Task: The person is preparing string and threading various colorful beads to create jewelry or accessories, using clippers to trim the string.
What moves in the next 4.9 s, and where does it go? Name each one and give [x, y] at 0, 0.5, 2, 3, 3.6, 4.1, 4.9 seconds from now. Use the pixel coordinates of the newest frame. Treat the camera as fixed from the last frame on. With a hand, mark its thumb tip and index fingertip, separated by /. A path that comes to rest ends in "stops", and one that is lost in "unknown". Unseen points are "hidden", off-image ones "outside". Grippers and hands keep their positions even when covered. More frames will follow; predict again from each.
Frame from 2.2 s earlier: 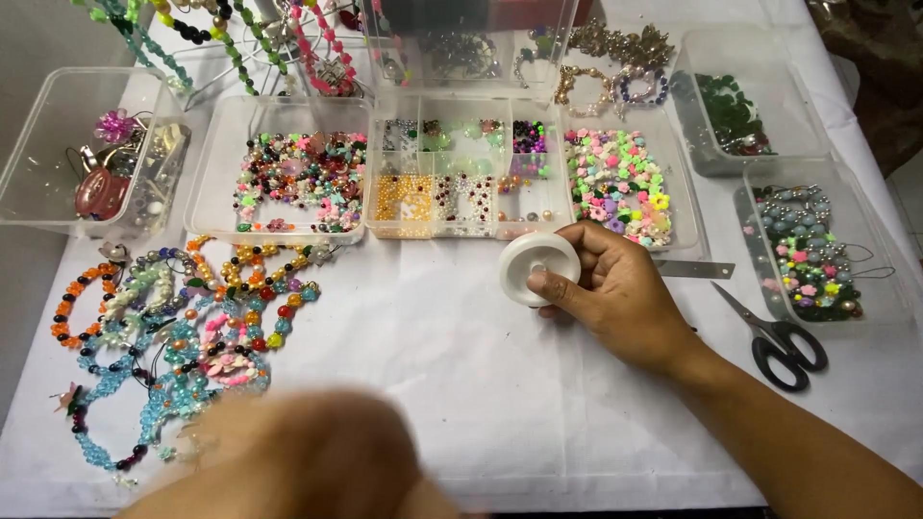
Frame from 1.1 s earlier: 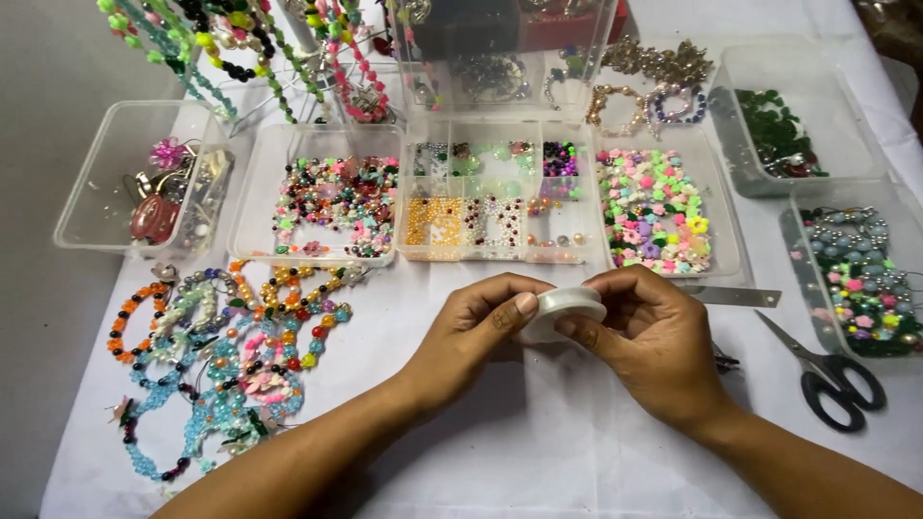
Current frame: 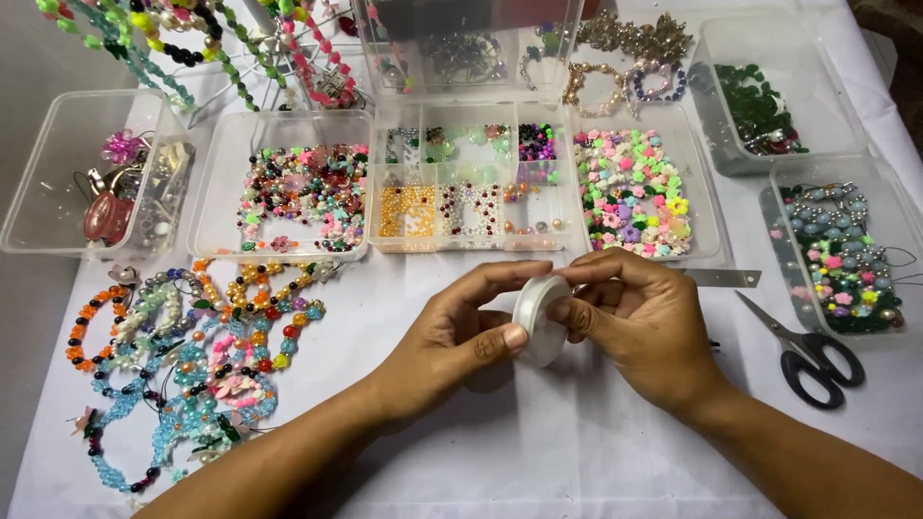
white spool of clear beading string: [542, 320] [512, 286] [538, 336] [543, 317] [537, 314] [536, 324] [541, 334]
left hand: [522, 331]/[543, 272] [485, 283]/[477, 275] [556, 391]/[530, 302] [502, 306]/[499, 297] [530, 333]/[541, 278] [542, 359]/[530, 285] [552, 369]/[537, 291]
right hand: [557, 311]/[565, 281] [577, 287]/[544, 263] [554, 357]/[535, 292] [550, 347]/[555, 282] [540, 356]/[552, 282] [545, 340]/[551, 305] [566, 318]/[565, 309]

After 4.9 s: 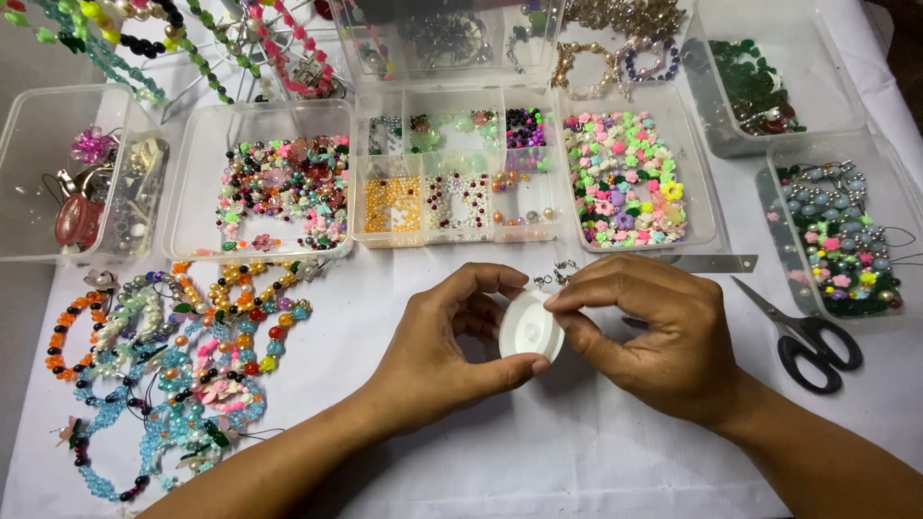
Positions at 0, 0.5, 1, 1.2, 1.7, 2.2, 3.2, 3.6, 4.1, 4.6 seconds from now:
white spool of clear beading string: [531, 330] [502, 293] [484, 282] [466, 294] [470, 284] [371, 244] [548, 303] [744, 137] [826, 141] [871, 123]
length of clear string: hidden hidden hidden hidden hidden hidden hidden [556, 264] [528, 285] [528, 279]
left hand: [542, 366]/[526, 285] [512, 316]/[488, 262] [476, 293]/[458, 254] [439, 297]/[480, 248] [458, 265]/[425, 246] [393, 239]/[393, 205] [486, 289]/[516, 318] [455, 316]/[463, 323] [386, 329]/[385, 339] [362, 337]/[368, 326]
right hand: [556, 313]/[555, 304] [516, 361]/[541, 316] [531, 331]/[549, 328] [561, 296]/[573, 287] [725, 197]/[755, 193] [579, 324]/[579, 303] [570, 313]/[573, 279] [739, 175]/[722, 156] [820, 133]/[834, 116] [877, 139]/[888, 100]

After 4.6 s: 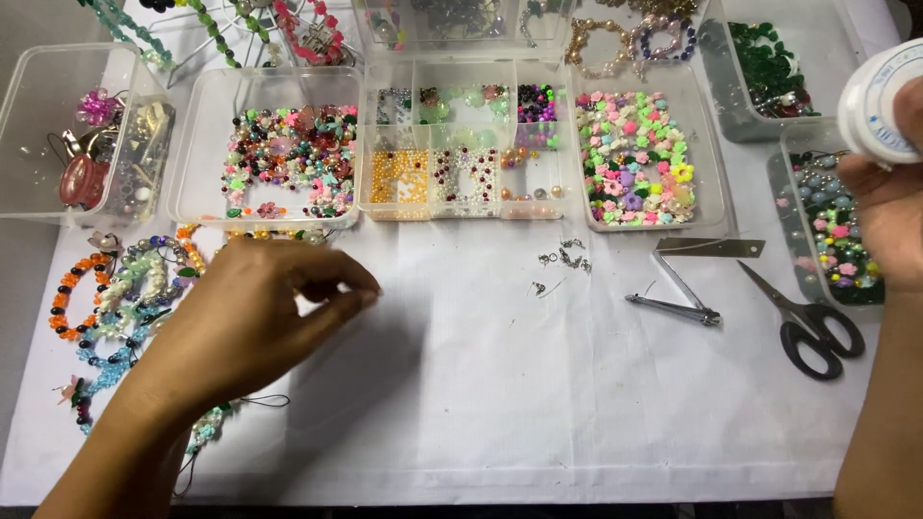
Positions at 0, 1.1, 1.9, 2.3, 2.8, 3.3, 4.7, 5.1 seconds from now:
white spool of clear beading string: [888, 104] hidden [644, 279] [666, 247] [679, 230] [651, 240] [568, 203] [577, 209]
metal nail clippers: [676, 303] [676, 303] [676, 303] [676, 303] [676, 303] [676, 303] [667, 249] [676, 232]
length of clear string: [534, 251] hidden [474, 301] [417, 310] [432, 356] [405, 435] hidden [439, 371]
left hand: [367, 299]/[374, 289] [737, 65]/[695, 130] [345, 412]/[341, 402] [315, 415]/[318, 396] [304, 415]/[296, 412] [513, 306]/[518, 227] [535, 212]/[552, 177] [544, 213]/[563, 181]
right hand: [894, 119]/[907, 81] outside [632, 319]/[639, 286] [652, 281]/[655, 234] [661, 247]/[679, 205] [637, 250]/[665, 207] [677, 285]/[677, 181] [694, 253]/[698, 160]

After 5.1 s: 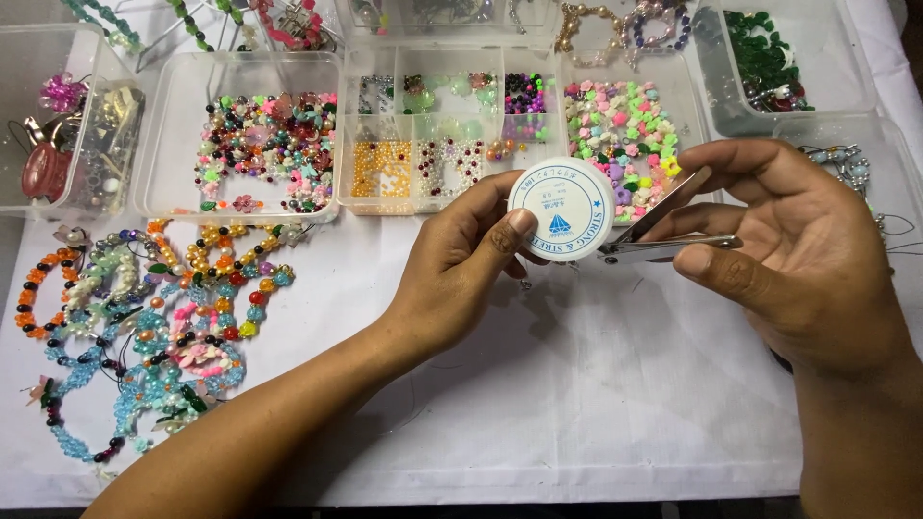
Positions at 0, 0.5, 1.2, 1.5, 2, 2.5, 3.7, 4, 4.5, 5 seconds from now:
white spool of clear beading string: [561, 211] [572, 217] [574, 220] [573, 220] [549, 197] [602, 257] [856, 174] [837, 177] stops
metal nail clippers: [663, 234] [665, 240] [673, 241] [682, 228] [675, 273] hidden [650, 279] stops
length of clear string: [418, 378] [418, 378] hidden hidden hidden hidden [577, 341] [544, 334] [476, 317] [472, 330]
left hand: [526, 216]/[547, 181] [532, 222]/[552, 180] [535, 223]/[556, 179] [534, 226]/[556, 181] [519, 207]/[533, 152] [578, 270]/[587, 231] [514, 362]/[503, 359] [507, 313]/[499, 309] [471, 358]/[465, 307] [463, 381]/[436, 390]
right hand: [680, 259]/[687, 161] [684, 261]/[684, 162] [693, 257]/[693, 163] [682, 246]/[709, 192] [658, 295]/[648, 210] [641, 264]/[630, 220] [882, 143]/[914, 116] [918, 101]/[913, 86] [539, 340]/[540, 322] [480, 403]/[482, 392]

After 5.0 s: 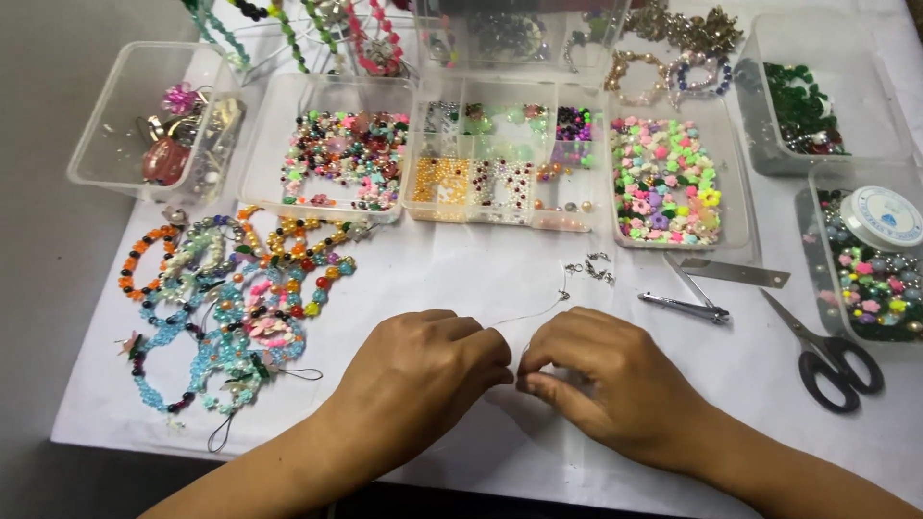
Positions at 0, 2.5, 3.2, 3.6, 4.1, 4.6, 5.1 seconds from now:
length of clear string: [519, 319] [353, 389] [545, 355] [615, 334] [596, 330] [591, 318] [584, 335]
left hand: [507, 366]/[482, 370] [193, 316]/[185, 320] [435, 409]/[404, 378] [530, 271]/[528, 275] [576, 285]/[589, 253] [547, 306]/[535, 287] [508, 289]/[535, 280]

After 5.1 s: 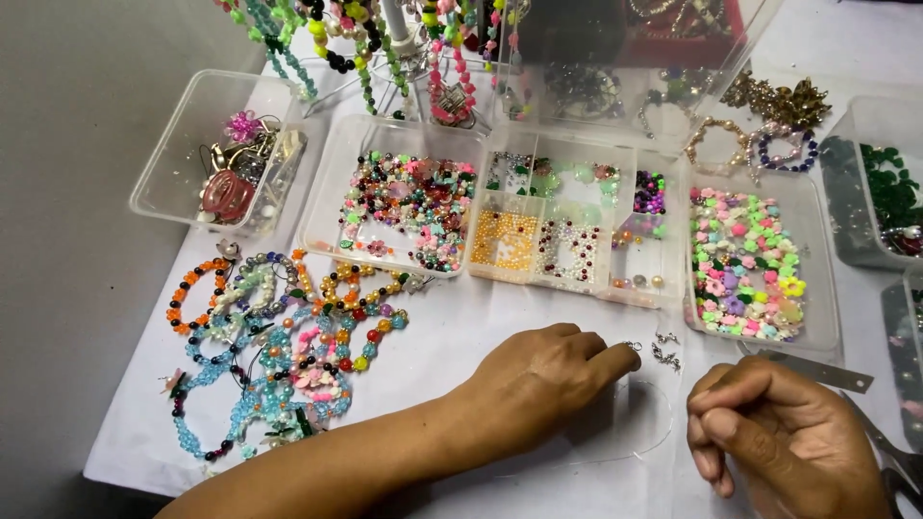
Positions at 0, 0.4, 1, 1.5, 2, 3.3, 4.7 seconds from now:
length of clear string: [660, 440] [665, 414] [659, 423] [647, 440] [652, 439] [655, 402] [703, 437]
small silver jewelry finding: hidden hidden [625, 347] [617, 343] [618, 347] [646, 371] [649, 370]
left hand: [575, 373]/[608, 369] [624, 368]/[621, 359] [621, 352]/[610, 342] [613, 340]/[597, 326] [614, 338]/[598, 325] [640, 376]/[634, 332] [646, 369]/[654, 364]
right hand: [710, 414]/[697, 414] [738, 374]/[732, 371] [743, 357]/[745, 357] [757, 356]/[756, 359] [756, 358]/[750, 361] [672, 393]/[666, 365] [742, 424]/[736, 383]

